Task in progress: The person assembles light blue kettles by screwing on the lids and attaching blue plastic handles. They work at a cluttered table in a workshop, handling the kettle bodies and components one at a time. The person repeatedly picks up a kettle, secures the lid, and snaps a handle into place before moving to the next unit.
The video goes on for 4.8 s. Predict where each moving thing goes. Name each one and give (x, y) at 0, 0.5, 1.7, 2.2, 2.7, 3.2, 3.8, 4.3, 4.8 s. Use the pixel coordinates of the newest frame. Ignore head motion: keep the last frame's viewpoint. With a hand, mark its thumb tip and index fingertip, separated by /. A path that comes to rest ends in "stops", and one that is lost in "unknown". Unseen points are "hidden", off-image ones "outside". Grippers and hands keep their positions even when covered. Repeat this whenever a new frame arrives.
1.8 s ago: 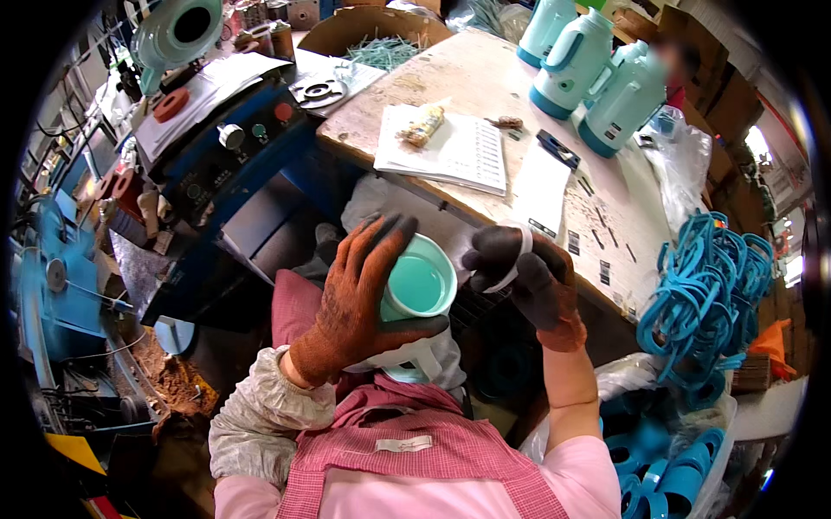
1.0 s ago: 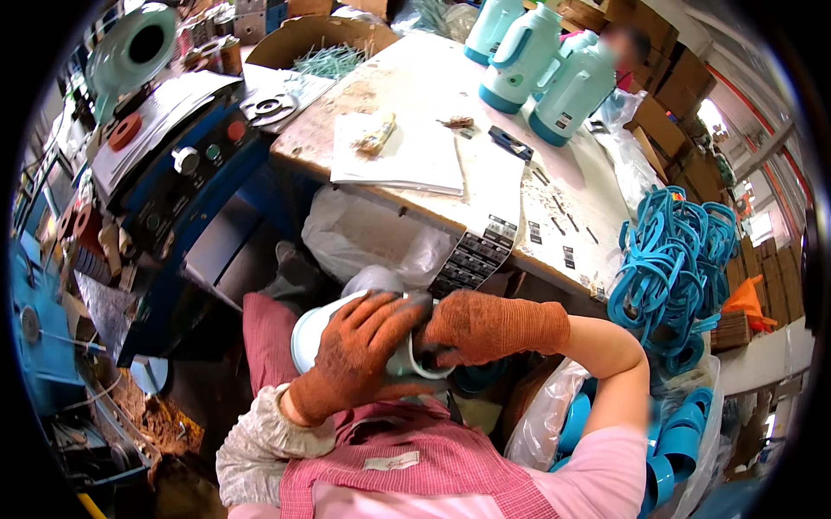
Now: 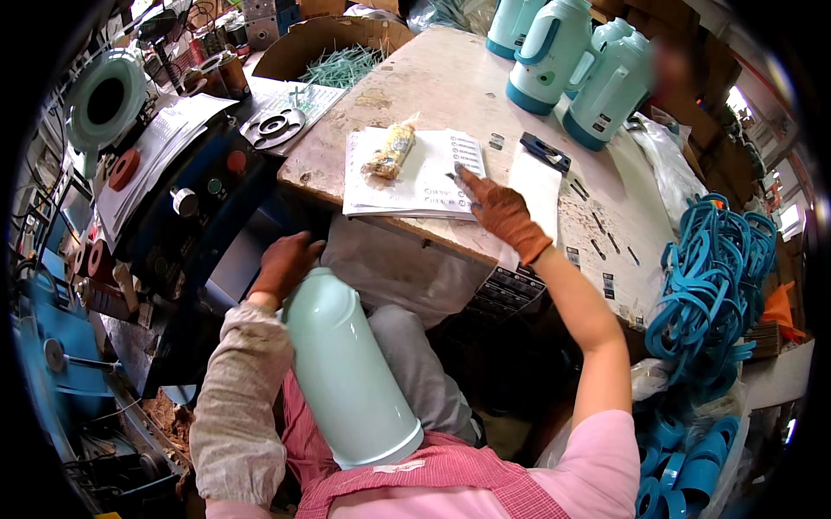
light blue kettle body: (348, 374) (365, 393) (337, 358) (362, 365) (332, 178) (124, 87) (88, 110) (96, 108) (105, 106)
light blue kettle body: (104, 99) (104, 99) (104, 99) (104, 99) (94, 103) (331, 353) (344, 365) (344, 365) (334, 357)
small blade with wrapped handle: (465, 188) (459, 208) (376, 346) (495, 141) stops
left hand: (320, 245)/(307, 249) (442, 241)/(438, 213) (307, 401)/(303, 341) (351, 391)/(385, 352) (121, 113)/(120, 105) (392, 420)/(401, 404) (258, 231)/(250, 195) (248, 212)/(239, 194) (235, 258)/(245, 251)
right hand: (472, 207)/(461, 170) (467, 221)/(461, 196) (366, 376)/(333, 350) (342, 218)/(332, 193) (472, 120)/(435, 47) (220, 87)/(211, 10) (108, 139)/(75, 112) (609, 316)/(623, 294) (669, 416)/(677, 404)

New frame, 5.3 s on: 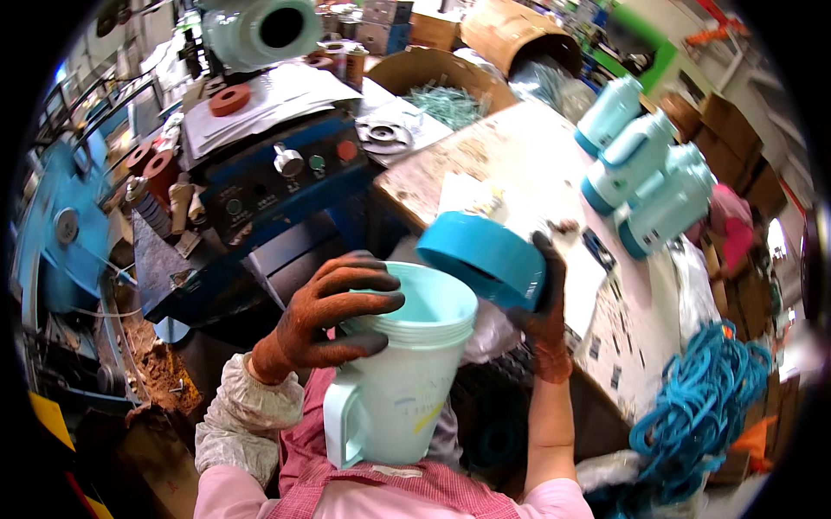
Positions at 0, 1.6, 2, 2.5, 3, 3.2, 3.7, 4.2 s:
light blue kettle body: (403, 366) (373, 378) (389, 381) (412, 409) (366, 427) (367, 437) stops
round blue screw-on cap: (482, 258) (376, 281) (370, 262) (330, 261) (403, 351) hidden hidden hidden
blue U-shaped plastic handle: hidden hidden hidden hidden hidden (707, 378) (481, 270) (404, 293)
left hand: (375, 347)/(393, 303) (350, 339)/(342, 247) (414, 435)/(423, 427) (426, 409)/(441, 408) (379, 377)/(400, 350) (357, 309)/(393, 280) (424, 384)/(433, 350) (339, 395)/(338, 351)
right hand: (505, 306)/(538, 245) (397, 324)/(414, 248) (370, 280)/(401, 239) (354, 270)/(391, 237) (682, 423)/(694, 419) (711, 394)/(718, 388) (560, 458)/(527, 373) (487, 368)/(452, 378)

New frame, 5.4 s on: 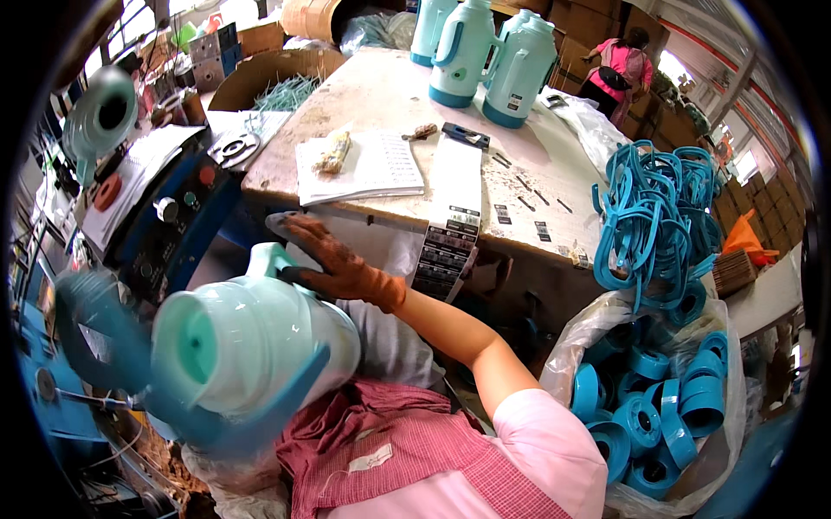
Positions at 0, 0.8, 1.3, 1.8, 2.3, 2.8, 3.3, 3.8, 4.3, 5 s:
light blue kettle body: (257, 348) (591, 117) (573, 93) stops
light blue kettle body: hidden hidden outside outside (210, 391) (318, 349) (312, 339) (283, 339) (227, 327) (231, 147)
round blue screw-on cap: hidden (558, 158) (556, 142) (554, 127) stops
blue U-shaped plastic handle: (110, 340) hidden hidden hidden (590, 94) stops
black label sticker: hidden hidden hidden hidden (410, 292) (368, 374) (352, 372) (357, 396) hidden hidden
left hand: (166, 352)/(149, 332) (250, 470)/(242, 465) outside outside (204, 477)/(185, 465) (295, 332)/(305, 328) (269, 307)/(277, 290) (196, 265)/(211, 257) (203, 330)/(183, 318) (220, 181)/(195, 170)
right hand: (292, 272)/(283, 222) (561, 142)/(582, 135) (483, 197)/(476, 193) (482, 197)/(475, 191) (422, 278)/(417, 265) (369, 367)/(357, 340) (353, 370)/(340, 341) (381, 334)/(373, 310) (340, 257)/(332, 247) (370, 252)/(368, 249)

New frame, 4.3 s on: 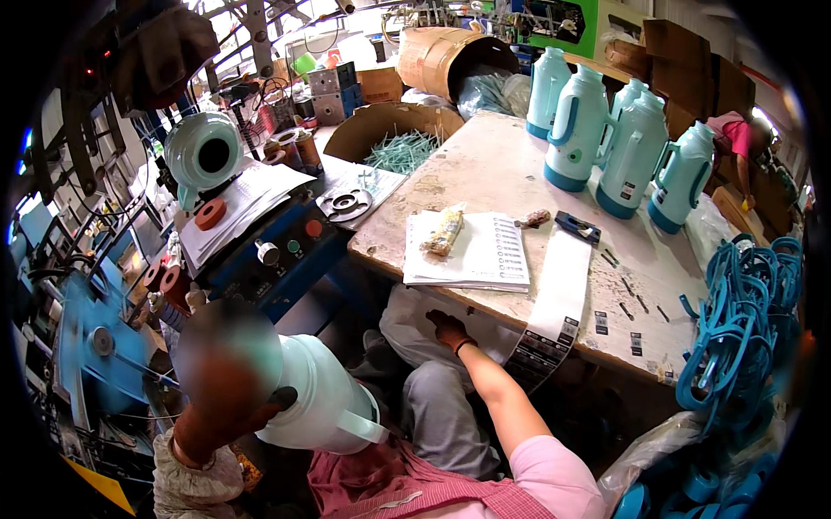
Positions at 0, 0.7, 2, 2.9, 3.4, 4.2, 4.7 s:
light blue kettle body: (305, 393) (332, 234) (369, 400) (413, 404) (400, 409) (377, 369) (396, 412)
white sealing ring: hidden hidden hidden (467, 376) (439, 406) hidden hidden
small blade with wrapped handle: (534, 219) (534, 219) (534, 219) (534, 219) (534, 219) (527, 224) (514, 290)
left hand: (281, 393)/(264, 378) (320, 273)/(293, 261) (367, 446)/(326, 360) (453, 423)/(433, 351) (449, 439)/(424, 367) (341, 339)/(317, 320) (449, 308)/(448, 289)
right hand: (435, 328)/(429, 317) (465, 329)/(465, 325) (442, 321)/(446, 320) (481, 388)/(464, 368) (444, 424)/(433, 407) (531, 221)/(524, 206) (510, 287)/(513, 259)

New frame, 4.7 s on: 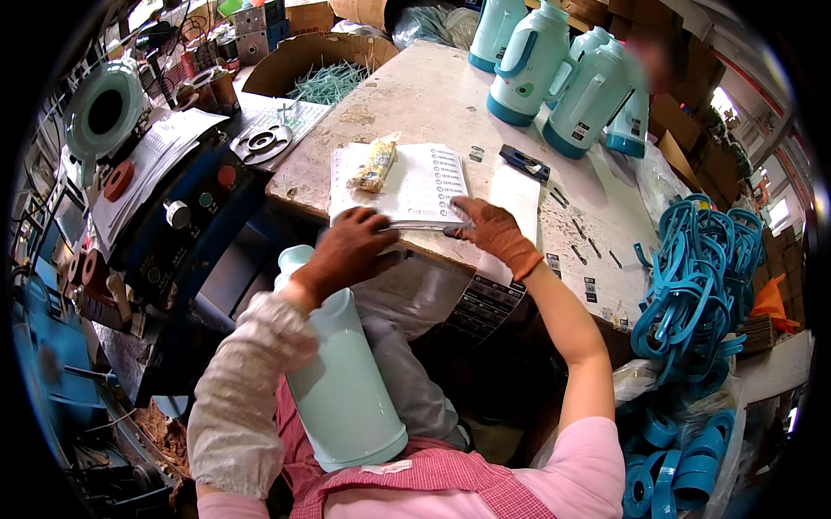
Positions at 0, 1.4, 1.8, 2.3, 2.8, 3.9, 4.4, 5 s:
light blue kettle body: (101, 112) (101, 112) (101, 112) (101, 112) (90, 109) (328, 371) (328, 371) (325, 383)
light blue kettle body: (340, 379) (322, 363) (322, 359) (345, 363) (304, 212) (78, 125) (100, 141) (100, 141)
small blade with wrapped handle: (457, 230) (363, 349) (371, 350) (476, 161) stops
left hand: (385, 254)/(383, 233) (296, 408)/(281, 321) (296, 404)/(299, 337) (332, 390)/(371, 344) (118, 144)/(116, 122) (248, 251)/(237, 220) (224, 212)/(216, 186) (221, 262)/(224, 250)
right hand: (453, 226)/(455, 196) (357, 372)/(330, 353) (359, 371)/(334, 353) (349, 225)/(340, 200) (415, 126)/(389, 75) (109, 143)/(88, 110) (425, 285)/(431, 242) (644, 439)/(661, 420)

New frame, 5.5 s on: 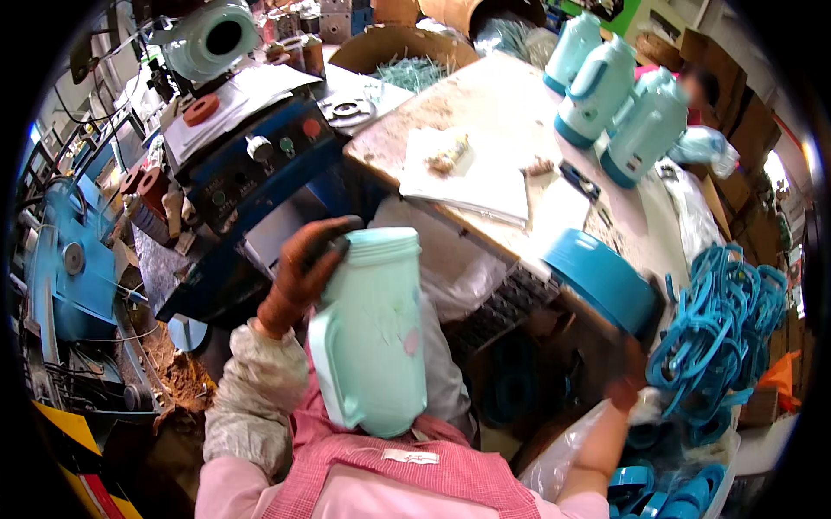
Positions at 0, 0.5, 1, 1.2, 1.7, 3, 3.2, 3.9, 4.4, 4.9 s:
light blue kettle body: (377, 331) (342, 289) (341, 295) (348, 299) (353, 317) (416, 332) (378, 347) (361, 344) (352, 379) (352, 379)
round blue screw-on cap: (601, 282) (336, 207) (336, 212) (344, 212) (345, 229) (383, 199) hidden hidden hidden hidden
blue U-shaped plastic handle: hidden hidden hidden hidden hidden hidden (705, 342) (740, 357) (449, 232) (341, 270)
left hand: (339, 249)/(346, 224) (286, 257)/(297, 185) (298, 271)/(306, 186) (314, 281)/(311, 192) (330, 297)/(320, 208) (397, 293)/(414, 286) (360, 264)/(368, 243) (385, 311)/(396, 277) (306, 287)/(320, 270) (291, 333)/(309, 318)
right hand: (621, 317)/(650, 281) (384, 206)/(380, 173) (383, 218)/(380, 177) (385, 273)/(388, 169) (376, 296)/(379, 196) (432, 212)/(450, 172) (686, 334)/(703, 322) (741, 356)/(746, 350) (495, 307)/(469, 290) (403, 307)/(394, 304)

